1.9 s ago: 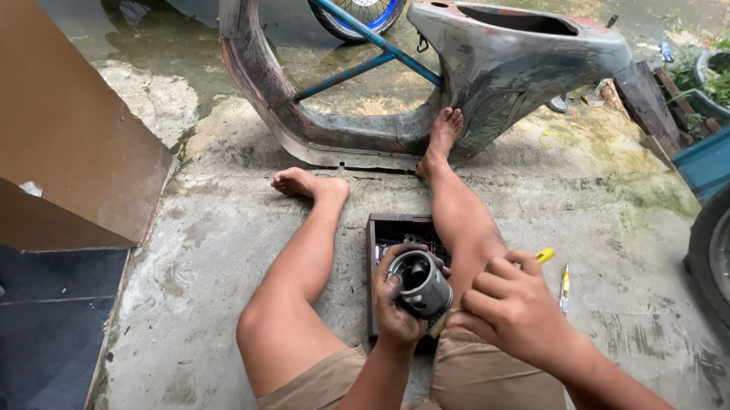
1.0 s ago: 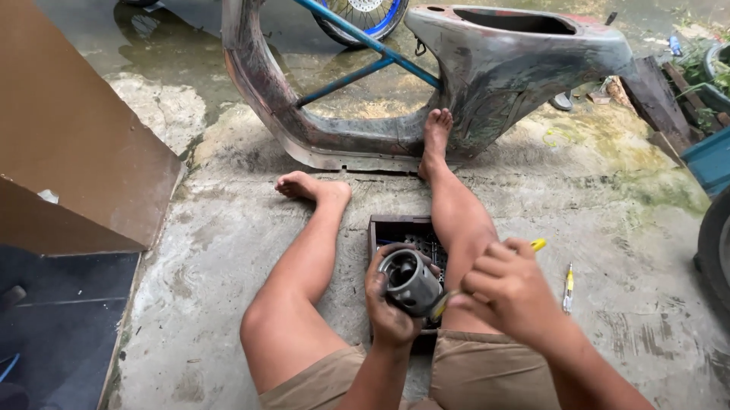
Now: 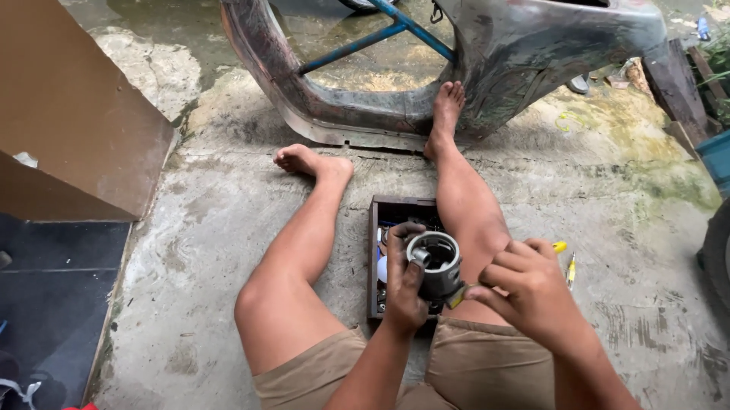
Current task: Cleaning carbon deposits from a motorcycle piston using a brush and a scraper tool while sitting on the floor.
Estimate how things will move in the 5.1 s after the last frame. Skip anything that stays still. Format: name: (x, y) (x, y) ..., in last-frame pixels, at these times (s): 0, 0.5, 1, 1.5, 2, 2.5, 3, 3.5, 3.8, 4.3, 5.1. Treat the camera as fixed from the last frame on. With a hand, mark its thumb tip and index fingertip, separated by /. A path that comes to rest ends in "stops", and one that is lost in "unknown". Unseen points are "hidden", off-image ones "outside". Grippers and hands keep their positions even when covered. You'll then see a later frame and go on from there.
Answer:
gray metal piston: (435, 265) (420, 267) (419, 269) (423, 268) (423, 270) (427, 263) (415, 269) (409, 270) (411, 272) (410, 273) (418, 276)
yellow-handled wire brush: (502, 274) (506, 268) (500, 275) (493, 279) (505, 270) (500, 260) (496, 264) (493, 266) (493, 272) (497, 272) (494, 281)
left hand: (416, 262)/(419, 228) (420, 269)/(423, 233) (424, 263)/(420, 235) (432, 267)/(428, 237) (436, 268)/(429, 234) (419, 250)/(423, 227) (412, 255)/(403, 228) (417, 261)/(401, 229) (422, 263)/(406, 231) (414, 266)/(405, 231) (422, 267)/(417, 234)
right hand: (461, 298)/(483, 295) (459, 291)/(483, 289) (454, 294)/(476, 292) (455, 297)/(476, 293) (467, 285)/(490, 283) (464, 282)/(484, 281) (454, 285)/(464, 278) (452, 290)/(463, 284) (454, 292)/(463, 285) (456, 293)/(467, 286) (457, 305)/(466, 294)

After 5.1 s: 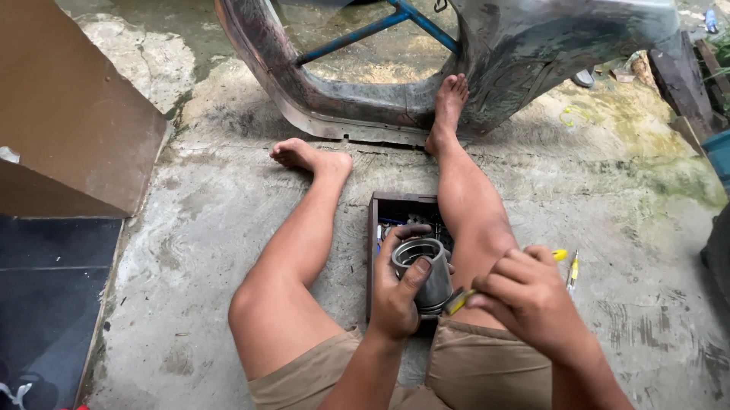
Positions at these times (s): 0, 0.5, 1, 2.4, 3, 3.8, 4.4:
gray metal piston: (424, 273) (433, 279) (442, 277) (415, 274) (331, 351) (356, 368) (345, 374)
yellow-handled wire brush: (503, 279) (499, 291) (500, 293) (490, 285) (404, 330) (422, 350) (426, 332)
left hand: (429, 265)/(424, 230) (448, 281)/(445, 240) (459, 284)/(451, 242) (400, 274)/(399, 219) (332, 345)/(315, 307) (371, 366)/(346, 325) (355, 379)/(334, 329)
right hand: (464, 303)/(474, 292) (463, 317)/(473, 307) (466, 314)/(478, 305) (463, 292)/(467, 288) (377, 353)/(384, 340) (400, 374)/(410, 357) (399, 354)/(408, 341)

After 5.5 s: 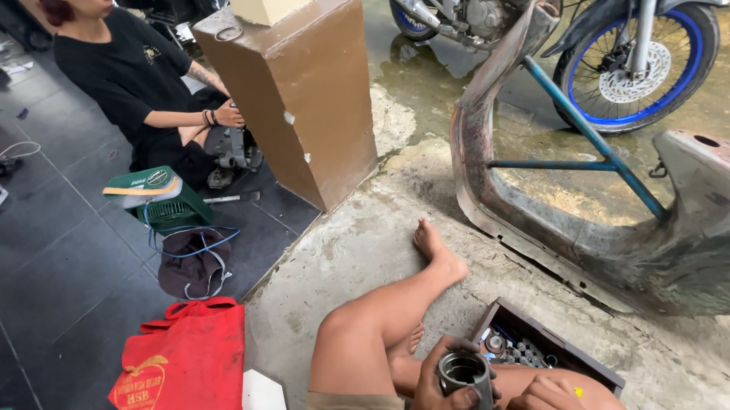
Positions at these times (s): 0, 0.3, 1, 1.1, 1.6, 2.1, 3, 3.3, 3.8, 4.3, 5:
gray metal piston: (467, 379) (450, 376) (470, 363) (469, 364) (463, 356) (465, 357) (465, 361) (468, 362) (472, 362) (470, 356) (466, 360)
yellow-handled wire brush: outside (525, 393) (536, 384) (536, 380) (532, 379) (544, 377) (542, 389) (549, 390) (547, 389) (546, 386) (565, 376)
left hand: (474, 390)/(472, 352) (455, 384)/(456, 345) (470, 357)/(480, 325) (469, 357)/(478, 324) (461, 354)/(468, 314) (465, 355)/(465, 315) (467, 359)/(463, 318) (476, 361)/(467, 320) (490, 370)/(473, 324) (497, 366)/(471, 325) (490, 371)/(468, 329)

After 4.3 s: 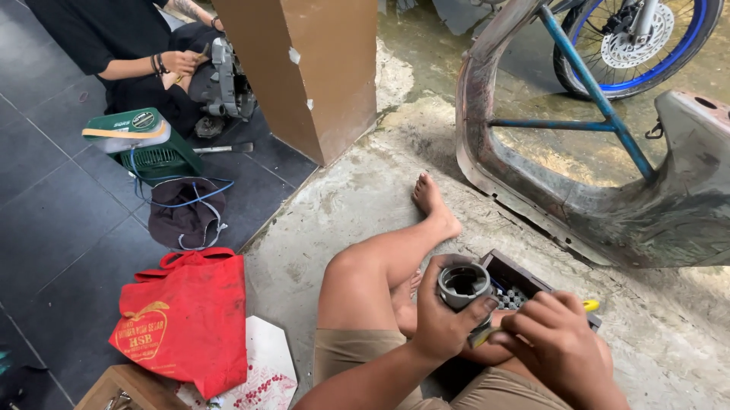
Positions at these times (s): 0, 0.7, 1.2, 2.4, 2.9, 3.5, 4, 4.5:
gray metal piston: (465, 294) (462, 297) (462, 296) (452, 301) (461, 304) (463, 304) (460, 302) (467, 306)
yellow-handled wire brush: (532, 322) (549, 314) (548, 314) (520, 325) (528, 330) (545, 321) (536, 325) (533, 328)
left hand: (490, 302)/(468, 266) (485, 306)/(464, 270) (485, 306)/(466, 272) (471, 309)/(454, 274) (480, 309)/(461, 273) (466, 299)/(459, 265) (470, 299)/(458, 267) (482, 314)/(472, 274)
right hand: (495, 335)/(507, 330) (504, 331)/(518, 325) (503, 331)/(516, 327) (485, 337)/(505, 331) (492, 341)/(509, 334) (499, 335)/(515, 332) (502, 335)/(515, 333) (500, 343)/(519, 343)

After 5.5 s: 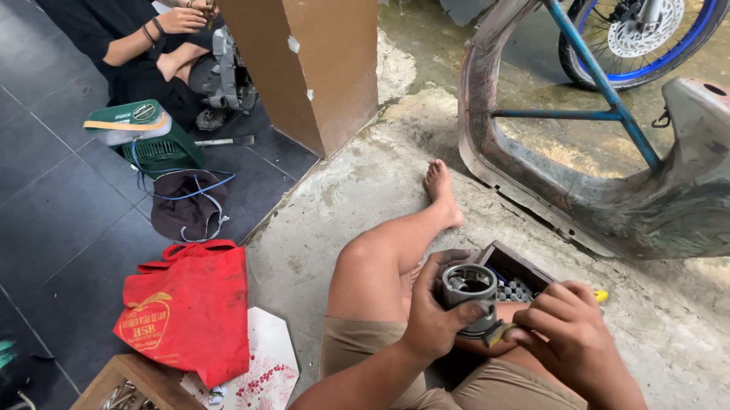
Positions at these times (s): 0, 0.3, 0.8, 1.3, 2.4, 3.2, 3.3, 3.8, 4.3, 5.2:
gray metal piston: (470, 296) (473, 296) (462, 296) (466, 301) (482, 306) (483, 309) (488, 312) (480, 305) (483, 312) (484, 305)
yellow-handled wire brush: (543, 317) (542, 316) (548, 310) (548, 313) (554, 322) (565, 323) (551, 338) (561, 330) (578, 329) (556, 342)
left hand: (484, 310)/(466, 256) (472, 298)/(473, 256) (469, 293)/(461, 255) (486, 308)/(467, 258) (488, 303)/(483, 258) (477, 299)/(485, 261) (480, 303)/(489, 263) (492, 304)/(480, 268) (490, 308)/(481, 272) (507, 313)/(486, 264)
right hand: (506, 332)/(520, 325) (506, 333)/(520, 326) (503, 326)/(521, 323) (502, 333)/(520, 330) (508, 339)/(523, 332) (514, 343)/(529, 334) (506, 355)/(522, 343) (506, 340)/(527, 334) (522, 338)/(536, 333) (508, 348)/(528, 343)

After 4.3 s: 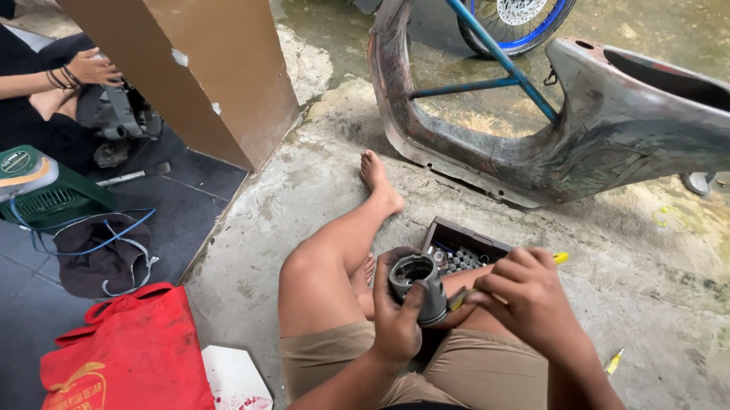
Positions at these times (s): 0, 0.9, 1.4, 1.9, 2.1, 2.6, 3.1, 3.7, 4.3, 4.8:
gray metal piston: (419, 287) (420, 280) (420, 281) (417, 277) (416, 276) (416, 281) (411, 291) (375, 298) (350, 294) (336, 297)
yellow-handled wire brush: (505, 280) (489, 297) (493, 288) (500, 275) (487, 281) (482, 292) (484, 294) (439, 295) (417, 291) (421, 273)
left hand: (422, 282)/(411, 249) (440, 283)/(415, 240) (428, 279)/(408, 230) (426, 273)/(407, 232) (435, 278)/(403, 231) (429, 279)/(408, 241) (429, 292)/(411, 255) (383, 293)/(368, 259) (358, 291)/(339, 256) (345, 294)/(326, 257)
right hand: (460, 301)/(472, 293) (449, 314)/(467, 304) (452, 308)/(466, 298) (455, 294)/(469, 287) (450, 300)/(463, 290) (443, 309)/(463, 302) (445, 315)/(461, 307) (409, 325)/(424, 307) (390, 316)/(406, 305) (393, 304)/(407, 294)

